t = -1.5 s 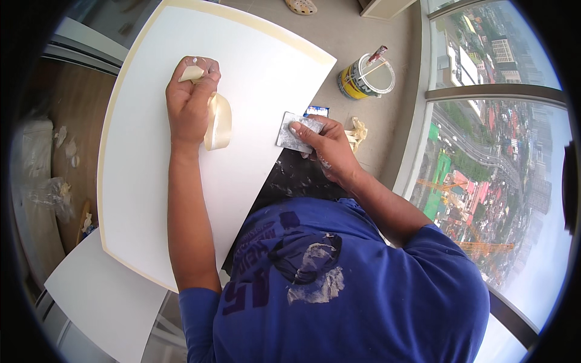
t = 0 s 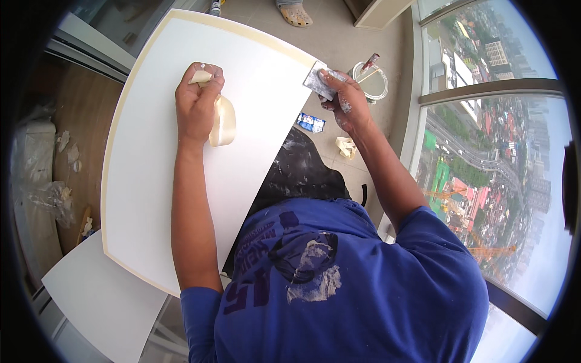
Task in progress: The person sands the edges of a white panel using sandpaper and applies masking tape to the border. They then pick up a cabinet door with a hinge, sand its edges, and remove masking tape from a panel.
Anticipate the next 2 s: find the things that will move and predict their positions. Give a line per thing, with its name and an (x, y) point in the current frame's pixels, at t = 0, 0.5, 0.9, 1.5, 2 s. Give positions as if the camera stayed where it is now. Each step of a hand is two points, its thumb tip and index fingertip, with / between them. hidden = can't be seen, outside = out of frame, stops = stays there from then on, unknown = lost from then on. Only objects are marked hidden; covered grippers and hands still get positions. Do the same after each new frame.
folded gray sandpaper: (321, 80) (306, 108) (300, 122) (328, 70) (319, 84)
roll of masking tape: (222, 120) (224, 118) (232, 110) (234, 107) (236, 106)
left hand: (219, 76)/(216, 75) (220, 75)/(219, 75) (228, 70)/(228, 71) (230, 67)/(229, 68) (231, 66)/(230, 67)
right hand: (323, 71)/(321, 76) (303, 100)/(302, 107) (292, 118)/(294, 126) (323, 65)/(324, 73) (314, 77)/(315, 84)

